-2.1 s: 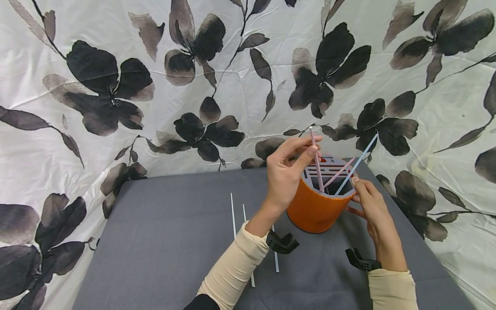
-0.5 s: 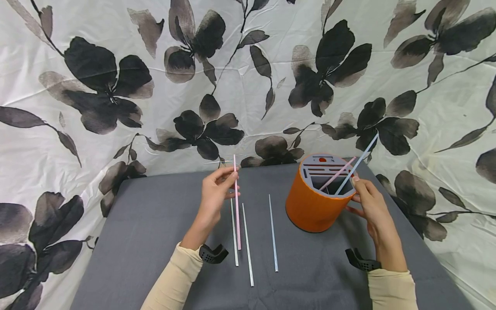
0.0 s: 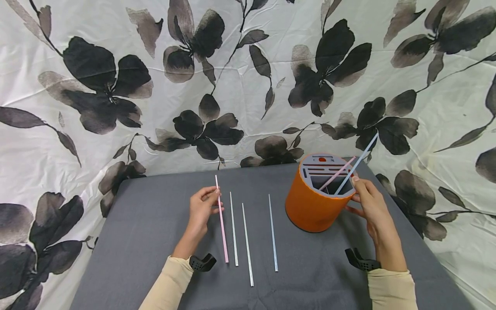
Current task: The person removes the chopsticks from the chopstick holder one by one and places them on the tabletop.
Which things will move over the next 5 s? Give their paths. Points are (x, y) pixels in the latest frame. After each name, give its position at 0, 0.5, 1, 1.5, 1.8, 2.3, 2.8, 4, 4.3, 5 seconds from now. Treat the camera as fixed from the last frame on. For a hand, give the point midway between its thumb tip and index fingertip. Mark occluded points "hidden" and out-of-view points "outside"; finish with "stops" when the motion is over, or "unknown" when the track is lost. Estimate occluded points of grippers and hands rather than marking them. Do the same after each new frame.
pink chopstick: (222, 219) (220, 229) stops
left hand: (225, 190) (222, 201) (225, 204) (224, 204) (224, 205) (225, 206) (224, 205) (288, 172) (308, 167) (338, 160)

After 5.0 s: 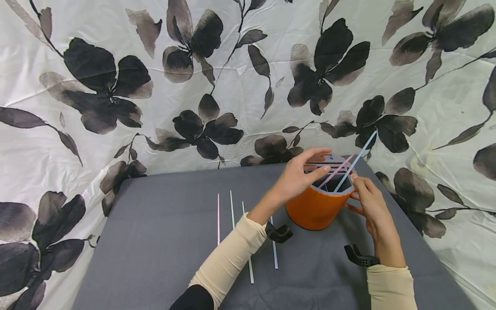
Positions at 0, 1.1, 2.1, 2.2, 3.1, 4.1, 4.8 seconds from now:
pink chopstick: (336, 171) (336, 171) (343, 175) (342, 175) (303, 146) (244, 172) (221, 197)
left hand: (337, 159) (357, 168) (358, 172) (359, 169) (311, 120) (251, 140) (222, 168)

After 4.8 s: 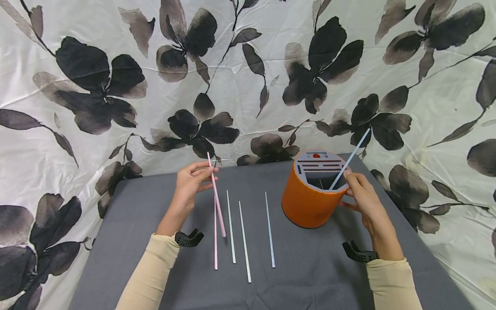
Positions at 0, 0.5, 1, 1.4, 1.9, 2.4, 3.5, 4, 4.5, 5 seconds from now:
pink chopstick: (216, 195) (201, 218) (199, 233) (198, 235) stops
left hand: (218, 167) (204, 190) (202, 205) (203, 206) (203, 206) (213, 197) (278, 166) (316, 161) (340, 163) (355, 168)

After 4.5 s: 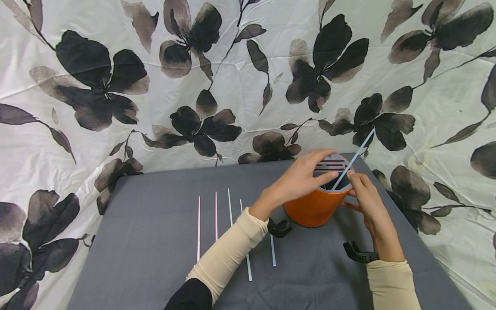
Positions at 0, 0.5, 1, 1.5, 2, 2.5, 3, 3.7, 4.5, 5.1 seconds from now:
light blue chopstick: (353, 159) (353, 159) (353, 159) (352, 159) (353, 160) (349, 161) (349, 142) (295, 134) (234, 164) (201, 192)
left hand: (344, 163) (359, 168) (361, 163) (360, 164) (359, 165) (359, 162) (357, 143) (302, 134) (241, 156) (207, 182)

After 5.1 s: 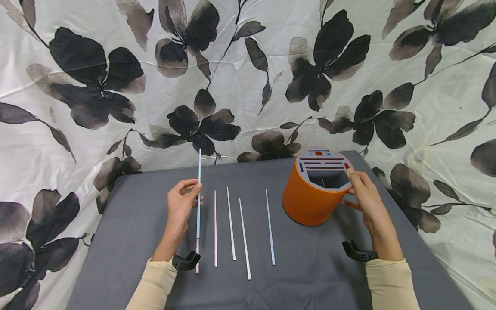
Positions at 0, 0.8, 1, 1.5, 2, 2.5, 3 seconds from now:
light blue chopstick: (199, 194) (185, 219) (185, 220) (187, 224) stops
left hand: (205, 183) (189, 206) (189, 208) (191, 210) (191, 211) (187, 213) (185, 223)
right hand: (353, 172) (354, 173) (354, 174) (354, 174) (355, 172) (360, 178) (358, 203)

